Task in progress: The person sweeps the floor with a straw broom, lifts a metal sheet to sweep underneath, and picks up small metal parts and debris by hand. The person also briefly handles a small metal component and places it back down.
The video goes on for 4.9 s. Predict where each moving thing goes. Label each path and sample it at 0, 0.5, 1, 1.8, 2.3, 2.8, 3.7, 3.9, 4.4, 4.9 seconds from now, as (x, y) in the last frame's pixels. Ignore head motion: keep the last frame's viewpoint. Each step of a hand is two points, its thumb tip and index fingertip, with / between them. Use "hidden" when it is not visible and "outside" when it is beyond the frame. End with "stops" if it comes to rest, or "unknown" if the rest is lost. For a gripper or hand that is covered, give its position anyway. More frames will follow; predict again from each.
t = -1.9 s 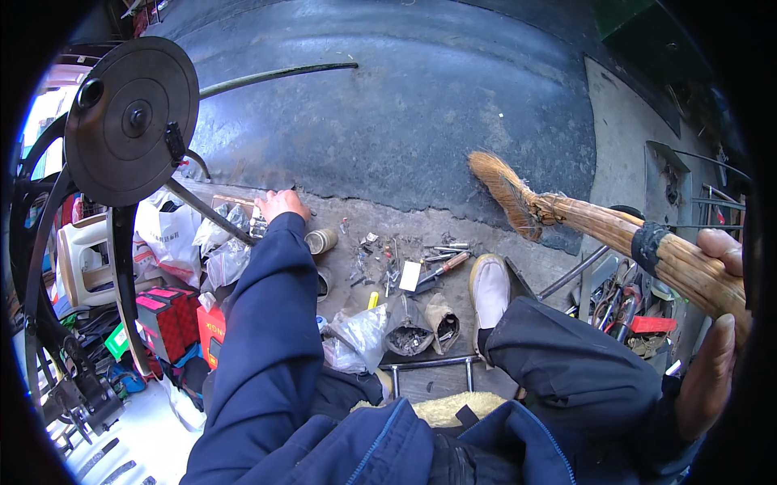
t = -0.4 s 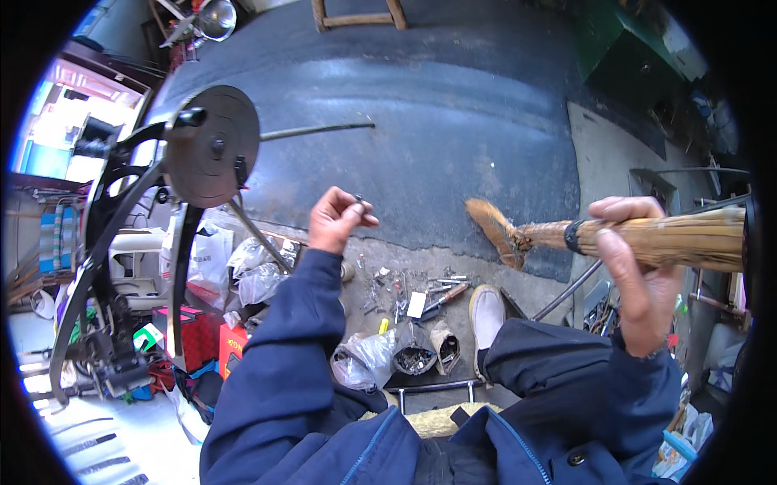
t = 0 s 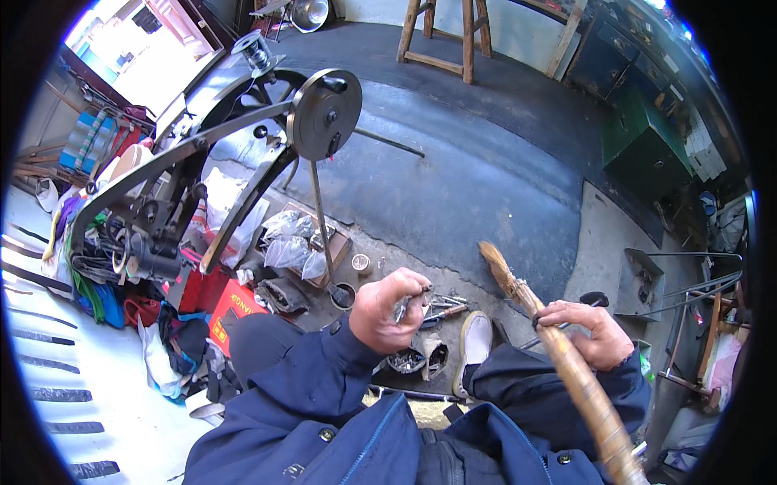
straw broom: (543, 325) (522, 370) stops
small metal component: (402, 306) (462, 337) (462, 321) (460, 316) (460, 315) (459, 319) (454, 310) (453, 306) (458, 313) (460, 313)
left hand: (417, 293)/(418, 290) (449, 339)/(454, 336) (451, 324)/(454, 310) (453, 325)/(447, 319) (453, 327)/(446, 321) (451, 325)/(447, 322) (444, 310)/(445, 307) (443, 305)/(445, 302) (446, 319)/(448, 310) (449, 321)/(450, 315)
right hand: (568, 340)/(547, 330) (466, 341)/(461, 323) (467, 331)/(465, 319) (466, 320)/(460, 311) (464, 320)/(459, 313) (469, 320)/(458, 311) (463, 319)/(452, 302) (462, 314)/(451, 299) (466, 313)/(457, 303) (475, 295)/(464, 306)

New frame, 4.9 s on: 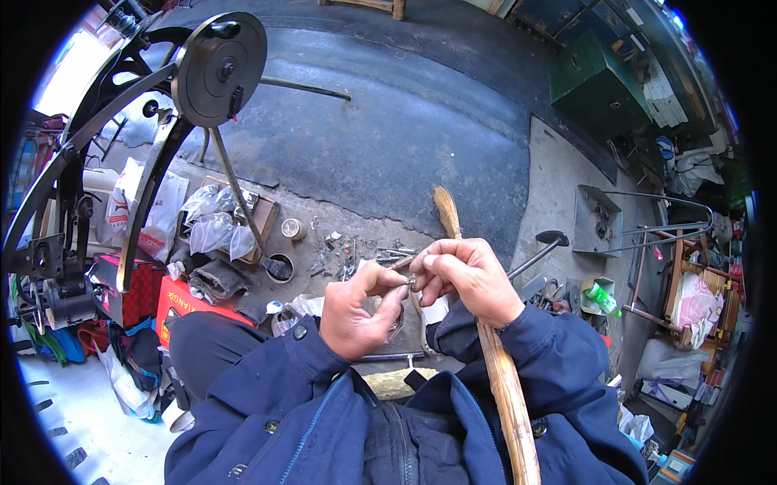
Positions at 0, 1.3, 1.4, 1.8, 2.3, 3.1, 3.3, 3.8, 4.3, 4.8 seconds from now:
small metal component: (410, 283) (417, 285) (415, 286) (409, 283) (405, 296) (410, 290) (406, 288) (411, 285) (416, 290) (402, 266)
left hand: (399, 293)/(399, 286) (409, 304)/(400, 296) (408, 301)/(396, 293) (400, 290)/(393, 285) (400, 290)/(400, 284) (405, 298)/(411, 279) (403, 298)/(407, 282) (405, 301)/(400, 282) (418, 299)/(412, 294) (392, 270)/(401, 265)
right hand: (426, 259)/(414, 273) (422, 268)/(405, 262) (422, 271)/(404, 264) (420, 283)/(401, 259) (463, 430)/(428, 377) (427, 289)/(411, 224) (419, 288)/(411, 230) (421, 291)/(408, 235) (428, 290)/(410, 241) (438, 270)/(420, 253)

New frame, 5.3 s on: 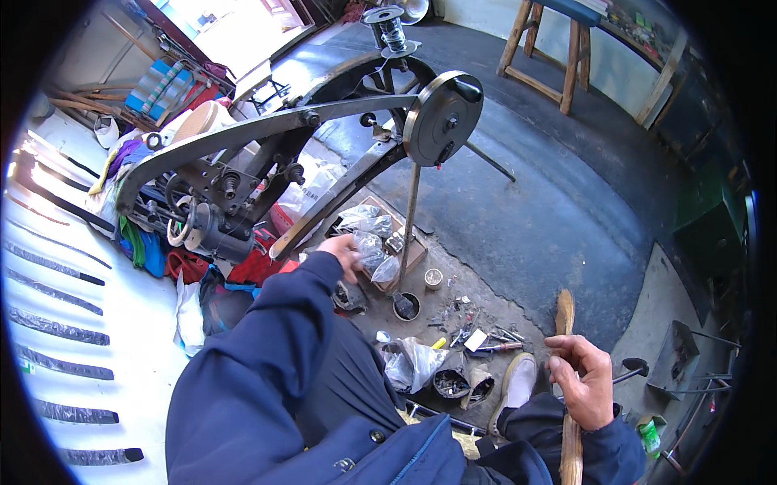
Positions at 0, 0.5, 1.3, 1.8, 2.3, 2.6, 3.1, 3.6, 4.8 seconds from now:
straw broom: (571, 424) (571, 424) (571, 424) (602, 389) (642, 370) (676, 371) (694, 347) (685, 333) (689, 322)
left hand: (358, 256)/(358, 254) (342, 218)/(342, 217) (342, 247)/(345, 243) (411, 326)/(416, 311) (441, 348)/(442, 335) (479, 358)/(477, 349) (516, 325)/(512, 322) (515, 312)/(510, 314) (536, 307)/(532, 309)
right hand: (554, 364)/(550, 347) (554, 366)/(551, 348) (603, 388)/(588, 366) (581, 422)/(594, 392) (656, 361)/(656, 357) (682, 374)/(684, 364) (694, 392)/(701, 378) (695, 395)/(705, 382) (704, 401)/(711, 396)

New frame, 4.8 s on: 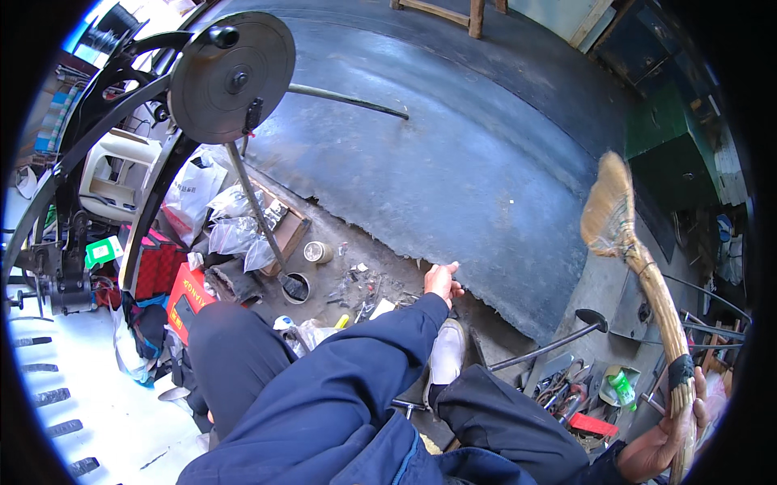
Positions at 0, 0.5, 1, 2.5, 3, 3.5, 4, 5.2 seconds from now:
straw broom: (662, 309) (689, 317) (559, 466) (467, 253) (484, 282) (387, 208) (409, 235) (400, 211)
large dark gray sheet: (431, 164) (434, 144) (430, 108) (430, 115) (427, 118) (408, 114) (416, 114) (417, 113)
left hand: (455, 262)/(452, 265) (474, 231)/(476, 234) (494, 143)/(502, 155) (469, 103)/(500, 115) (472, 107)/(501, 126) (480, 115)/(518, 129) (482, 122)/(516, 136) (486, 128)/(518, 142)

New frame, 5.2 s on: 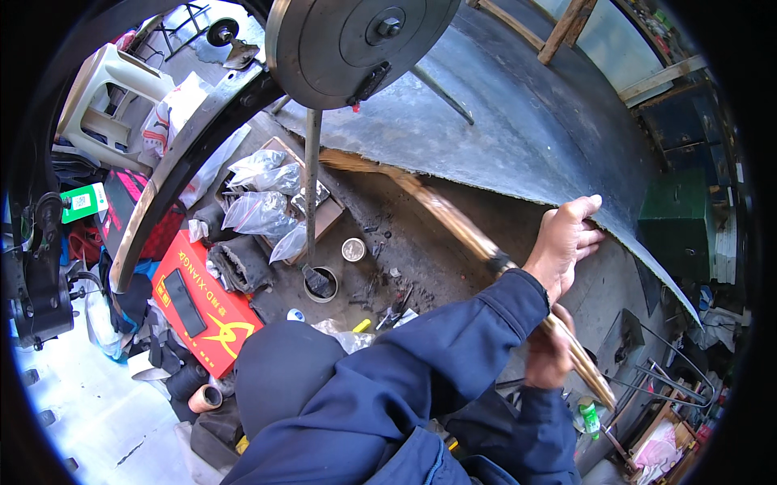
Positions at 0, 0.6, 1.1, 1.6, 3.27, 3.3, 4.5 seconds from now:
straw broom: (467, 233) (494, 279) (473, 222) (472, 264) (547, 388) (545, 394) (582, 424)
large dark gray sheet: (498, 131) (497, 130) (493, 129) (493, 131) (577, 179) (579, 179) (546, 188)
left hand: (594, 195)/(598, 206) (593, 201)/(596, 211) (598, 193)/(603, 204) (595, 198)/(602, 211) (565, 200)/(548, 213) (565, 200)/(549, 214) (526, 234)/(508, 252)
right hand: (558, 335)/(556, 303) (607, 408)/(610, 375) (558, 321)/(548, 296) (558, 355)/(558, 330) (573, 464)/(577, 440) (567, 474)/(573, 451) outside/(600, 482)

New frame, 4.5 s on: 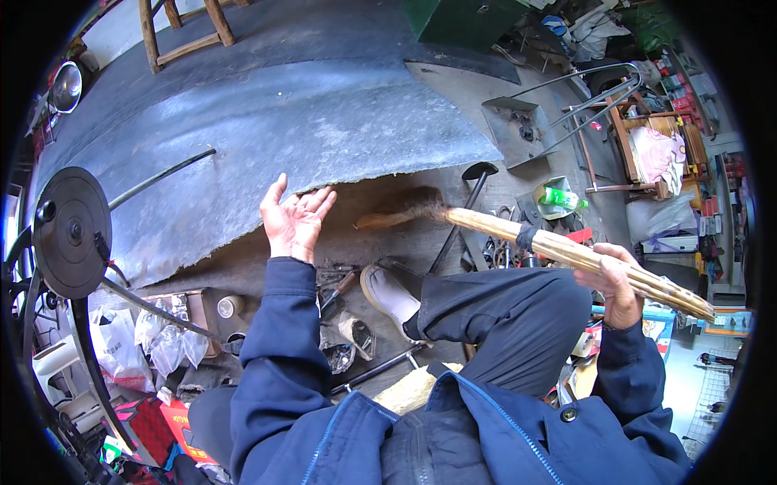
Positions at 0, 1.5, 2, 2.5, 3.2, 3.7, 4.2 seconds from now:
straw broom: (504, 229) (467, 284) (476, 230) (474, 275) (448, 279) (475, 256) (473, 184)
large dark gray sheet: (267, 133) (264, 135) (264, 135) (256, 159) (245, 167) (245, 174) (241, 180)
left hand: (281, 177)/(307, 193) (277, 172)/(303, 189) (281, 175)/(305, 192) (302, 191)/(315, 214) (317, 204)/(327, 226) (341, 230)/(338, 240) (349, 251)/(328, 234)
right hand: (611, 264)/(600, 248) (543, 364)/(524, 354) (576, 320)/(562, 307) (576, 359)/(570, 340) (582, 368)/(576, 358) (671, 336)/(662, 311) (666, 260)/(665, 211)

